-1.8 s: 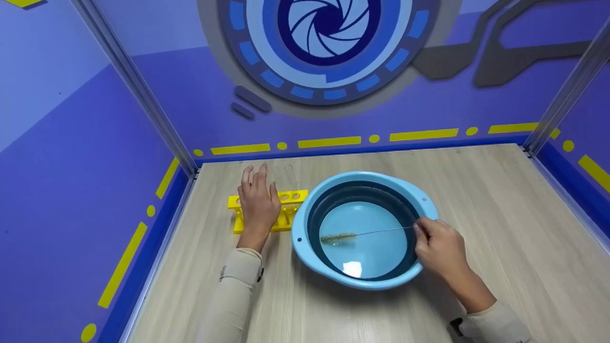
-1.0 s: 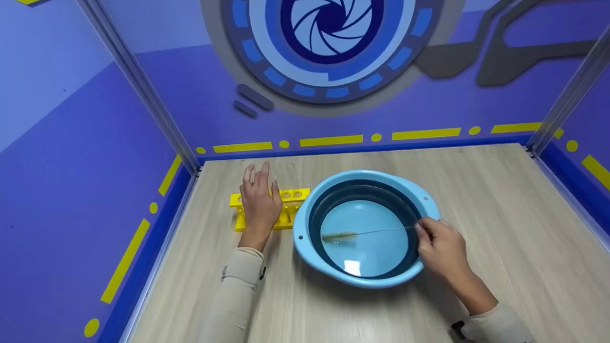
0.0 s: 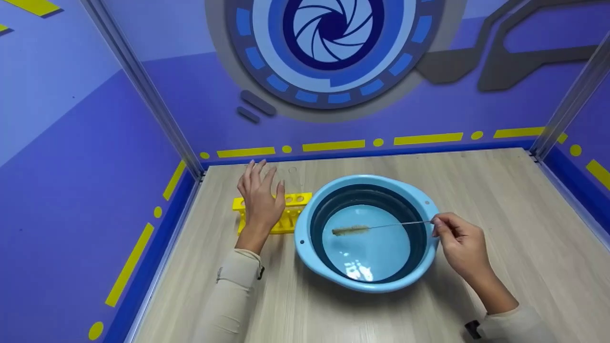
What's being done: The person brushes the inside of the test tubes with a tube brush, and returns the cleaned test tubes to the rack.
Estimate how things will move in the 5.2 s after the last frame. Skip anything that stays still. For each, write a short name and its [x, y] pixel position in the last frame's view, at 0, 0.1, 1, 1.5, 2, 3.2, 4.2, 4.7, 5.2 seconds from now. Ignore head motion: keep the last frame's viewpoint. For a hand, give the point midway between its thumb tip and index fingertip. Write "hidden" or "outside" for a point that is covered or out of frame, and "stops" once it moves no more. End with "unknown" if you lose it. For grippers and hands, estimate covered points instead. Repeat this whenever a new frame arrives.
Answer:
wire tube brush with tan bristles: [382, 226] [385, 223] [390, 220] [394, 212] [396, 208] [395, 212] [374, 223] [354, 225] [336, 227]
clear glass test tube: [277, 191] [277, 191] [278, 187] [281, 195] [303, 205] [303, 214] [304, 223] [310, 222] [323, 224]
left hand: [284, 177] [285, 178] [285, 174] [295, 178] [322, 199] [330, 209] [340, 225] [347, 227] [360, 230]
right hand: [436, 225] [439, 224] [447, 223] [455, 219] [460, 219] [461, 222] [434, 228] [414, 235] [391, 241]

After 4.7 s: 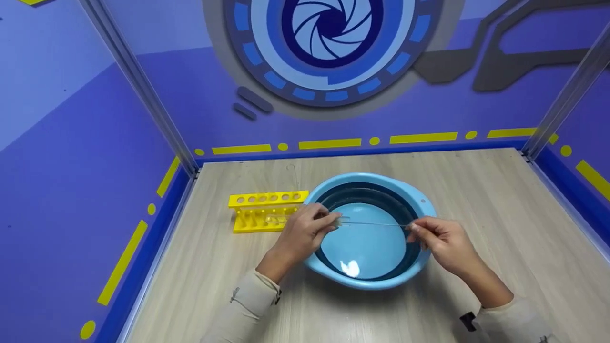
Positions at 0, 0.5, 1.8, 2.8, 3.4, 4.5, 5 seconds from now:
wire tube brush with tan bristles: [352, 223] [333, 225] [333, 223] [335, 223] [334, 216] [337, 219] [340, 227]
clear glass test tube: [308, 220] [321, 222] [320, 220] [322, 219] [320, 213] [322, 215] [324, 224]
left hand: [344, 224] [357, 228] [354, 226] [353, 230] [354, 222] [358, 225] [355, 235]
right hand: [411, 232] [388, 238] [387, 236] [384, 235] [387, 230] [392, 232] [396, 240]

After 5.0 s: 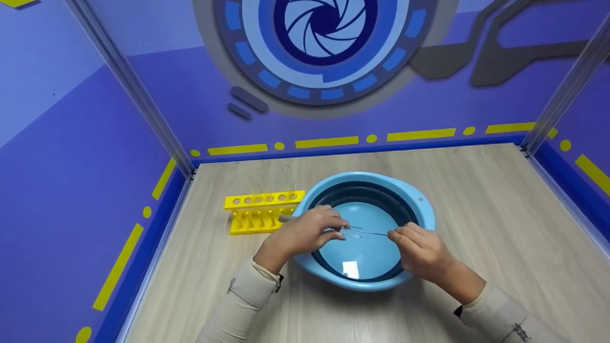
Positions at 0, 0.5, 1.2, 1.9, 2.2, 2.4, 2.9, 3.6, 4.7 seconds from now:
wire tube brush with tan bristles: [336, 228] [335, 227] [347, 230] [366, 228] [371, 227] [375, 226] [404, 223] [394, 220] [399, 216]
clear glass test tube: [320, 225] [318, 224] [311, 224] [306, 221] [303, 220] [302, 218] [274, 218] [287, 221] [295, 218]
left hand: [352, 236] [347, 236] [340, 234] [336, 229] [333, 226] [331, 224] [303, 224] [318, 226] [323, 220]
right hand: [394, 241] [394, 242] [410, 244] [427, 241] [434, 240] [437, 238] [468, 229] [461, 229] [467, 227]

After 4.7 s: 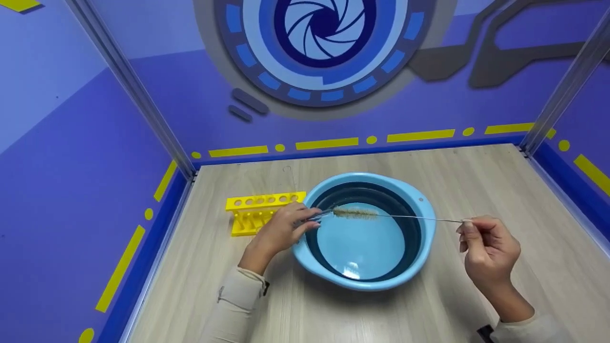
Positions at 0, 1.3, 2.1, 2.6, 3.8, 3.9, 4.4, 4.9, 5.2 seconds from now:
wire tube brush with tan bristles: [399, 216] [395, 209] [365, 218] [341, 225] [333, 226] [331, 226] stops
clear glass test tube: [296, 219] [293, 221] [304, 220] [319, 221] [319, 222] [317, 222] [317, 224] [318, 223] [316, 228]
left hand: [324, 220] [331, 221] [336, 222] [353, 227] [355, 230] [353, 231] [352, 233] [354, 232] [351, 237]
right hand: [467, 226] [464, 209] [428, 224] [399, 239] [387, 241] [387, 239] [387, 239] [384, 244] [386, 240]

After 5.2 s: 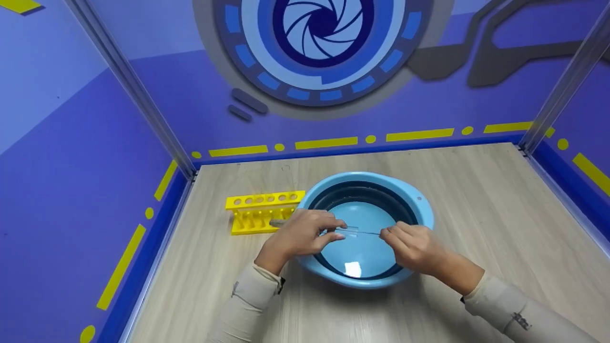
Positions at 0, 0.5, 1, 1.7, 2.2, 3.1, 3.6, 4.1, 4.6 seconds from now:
wire tube brush with tan bristles: [328, 229] [326, 220] [327, 231] [328, 231] [345, 231] [366, 230] [373, 229] [376, 227] [380, 226]
clear glass test tube: [315, 227] [312, 216] [313, 228] [309, 227] [303, 227] [292, 225] [288, 223] [280, 221] [281, 222]
left hand: [349, 235] [349, 224] [350, 236] [341, 233] [334, 233] [325, 232] [320, 229] [315, 224] [315, 227]
right hand: [383, 238] [381, 237] [385, 242] [388, 241] [404, 239] [428, 236] [432, 237] [440, 238] [445, 233]

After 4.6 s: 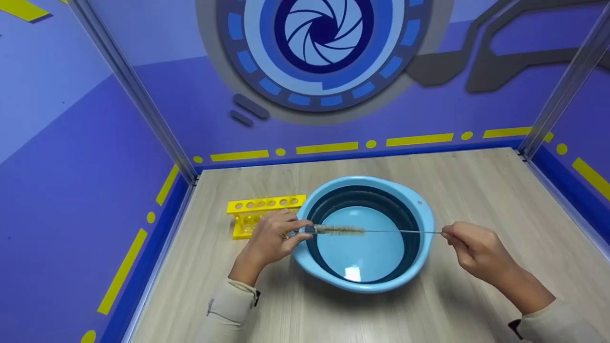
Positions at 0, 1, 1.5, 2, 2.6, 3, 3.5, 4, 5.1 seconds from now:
wire tube brush with tan bristles: [381, 231] [362, 231] [342, 228] [333, 228] [332, 227] [329, 223] [328, 229] stops
clear glass test tube: [282, 226] [297, 227] [308, 226] [317, 226] [320, 224] [316, 220] [315, 227] stops
left hand: [316, 231] [330, 231] [342, 231] [349, 231] [354, 229] [351, 227] [350, 234] stops
right hand: [445, 237] [420, 243] [399, 240] [389, 241] [387, 243] [384, 242] stops

